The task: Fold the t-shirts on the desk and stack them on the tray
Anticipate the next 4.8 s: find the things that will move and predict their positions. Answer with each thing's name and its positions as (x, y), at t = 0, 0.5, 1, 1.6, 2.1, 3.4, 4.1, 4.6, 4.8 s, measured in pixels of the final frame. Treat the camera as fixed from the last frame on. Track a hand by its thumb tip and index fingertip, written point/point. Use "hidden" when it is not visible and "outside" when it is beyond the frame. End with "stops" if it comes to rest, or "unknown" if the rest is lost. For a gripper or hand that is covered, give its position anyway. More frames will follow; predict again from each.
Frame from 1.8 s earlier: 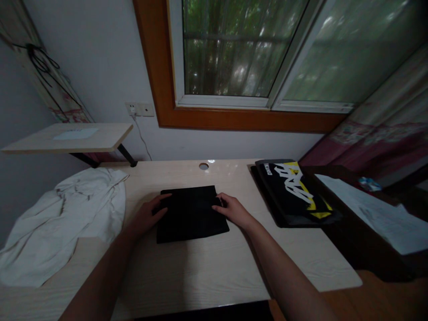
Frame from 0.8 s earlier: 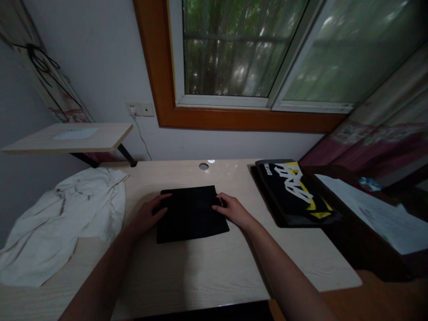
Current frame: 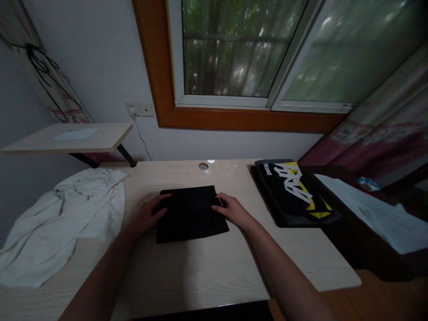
black t-shirt: (191, 214) (191, 214) (192, 213) (192, 215) (194, 226) (199, 223) (198, 222) (197, 216) (197, 214)
left hand: (166, 209)/(170, 196) (166, 209)/(170, 195) (172, 218)/(173, 193) (170, 218)/(174, 196) (171, 225)/(171, 196) (172, 205)/(171, 190) (169, 202)/(173, 192) (189, 238)/(199, 225) (188, 228)/(196, 215)
right hand: (213, 207)/(215, 204) (213, 207)/(216, 204) (214, 205)/(217, 201) (215, 205)/(215, 201) (220, 208)/(223, 207) (219, 199)/(220, 199) (222, 197)/(217, 194) (209, 210)/(202, 203) (212, 205)/(204, 196)

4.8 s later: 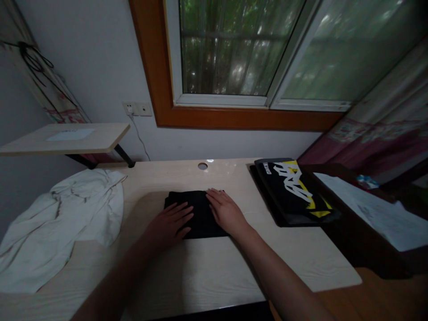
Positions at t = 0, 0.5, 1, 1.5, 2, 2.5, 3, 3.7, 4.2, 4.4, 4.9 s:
black t-shirt: (197, 215) (196, 215) (194, 210) (188, 209) (190, 212) stops
left hand: (188, 229)/(196, 215) (186, 227)/(192, 209) (171, 213)/(177, 198) (161, 201)/(158, 190) (162, 201)/(157, 189) (162, 199)/(158, 190) (158, 199)/(156, 190) (185, 214)/(191, 200) (177, 211)/(174, 196) (169, 208)/(166, 196) (168, 206)/(172, 192)
right hand: (212, 206)/(203, 196) (199, 218)/(197, 201) (219, 198)/(217, 186) (218, 198)/(215, 191) (218, 197)/(216, 187) (218, 196)/(215, 187) (218, 195)/(216, 185) (202, 209)/(193, 199) (200, 213)/(200, 195) (209, 206)/(207, 191) (223, 195)/(217, 186)

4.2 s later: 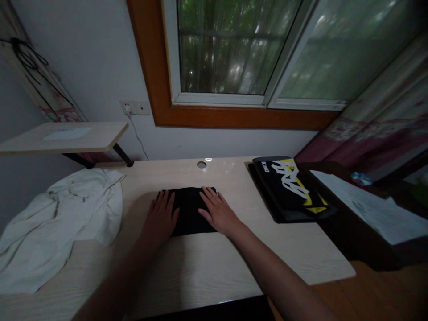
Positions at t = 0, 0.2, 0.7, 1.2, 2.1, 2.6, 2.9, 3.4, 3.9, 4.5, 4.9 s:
black t-shirt: (189, 210) (189, 211) (190, 210) (188, 207) (184, 201) (190, 199) (189, 211) (192, 207) (197, 208) (196, 222) (196, 223)
left hand: (177, 209)/(174, 195) (168, 206)/(166, 194) (167, 204)/(172, 191) (194, 229)/(203, 217) (183, 216)/(190, 204) (171, 197)/(173, 193) (170, 193)/(174, 190) (173, 203)/(164, 187) (169, 201)/(170, 193) (176, 206)/(173, 197) (172, 202)/(169, 202)
right hand: (200, 211)/(200, 193) (208, 204)/(207, 189) (222, 193)/(216, 184) (222, 200)/(209, 192) (221, 200)/(210, 186) (220, 190)/(202, 198) (208, 208)/(203, 208) (214, 201)/(214, 192) (218, 202)/(216, 189) (221, 202)/(221, 200) (223, 198)/(224, 193)

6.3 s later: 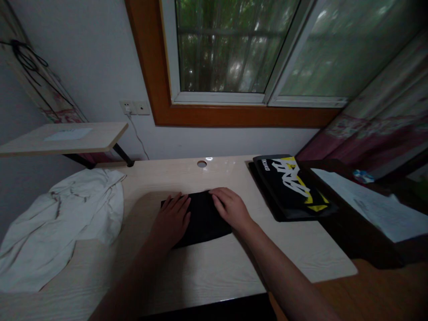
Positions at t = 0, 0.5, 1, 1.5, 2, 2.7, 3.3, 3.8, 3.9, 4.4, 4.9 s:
black t-shirt: (196, 218) (194, 218) (193, 218) (192, 211) (199, 202) (199, 200) stops
left hand: (188, 213)/(193, 200) (182, 209)/(181, 196) (164, 202)/(167, 191) (196, 230)/(206, 222) (184, 212)/(188, 200) (192, 229)/(194, 203) (189, 227)/(196, 205) (178, 217)/(190, 200) (177, 215)/(189, 202) (182, 211)/(188, 201) (188, 218)/(189, 200)
right hand: (213, 199)/(206, 195) (206, 210)/(204, 193) (214, 200)/(207, 193) (215, 200)/(212, 197) (208, 210)/(212, 217) (215, 197)/(215, 186) (217, 195)/(219, 188) (219, 194)/(220, 184) (219, 194)/(220, 184) (211, 202)/(206, 192) (204, 215)/(204, 191)

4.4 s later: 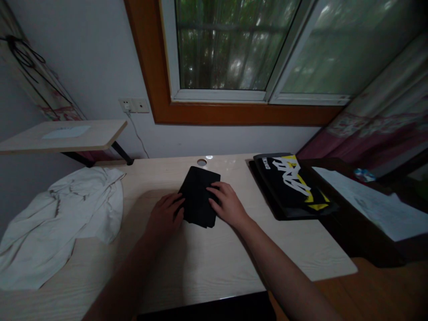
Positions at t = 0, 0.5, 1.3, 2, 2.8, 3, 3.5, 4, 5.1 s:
black t-shirt: (200, 196) (199, 196) (196, 212) (196, 223) (192, 225) (191, 227) (193, 225) (194, 227) (201, 221)
left hand: (182, 209)/(188, 200) (187, 216)/(188, 198) (183, 210)/(177, 222) (176, 197)/(168, 189) (177, 204)/(164, 181) (178, 205)/(166, 182) (178, 204)/(166, 180) (179, 199)/(164, 182) (176, 197)/(171, 182)
right hand: (211, 200)/(206, 191) (204, 213)/(204, 189) (210, 204)/(209, 199) (208, 220)/(207, 206) (208, 205)/(202, 194) (204, 214)/(197, 206) (208, 205)/(206, 191) (208, 204)/(208, 184) (211, 199)/(207, 191)

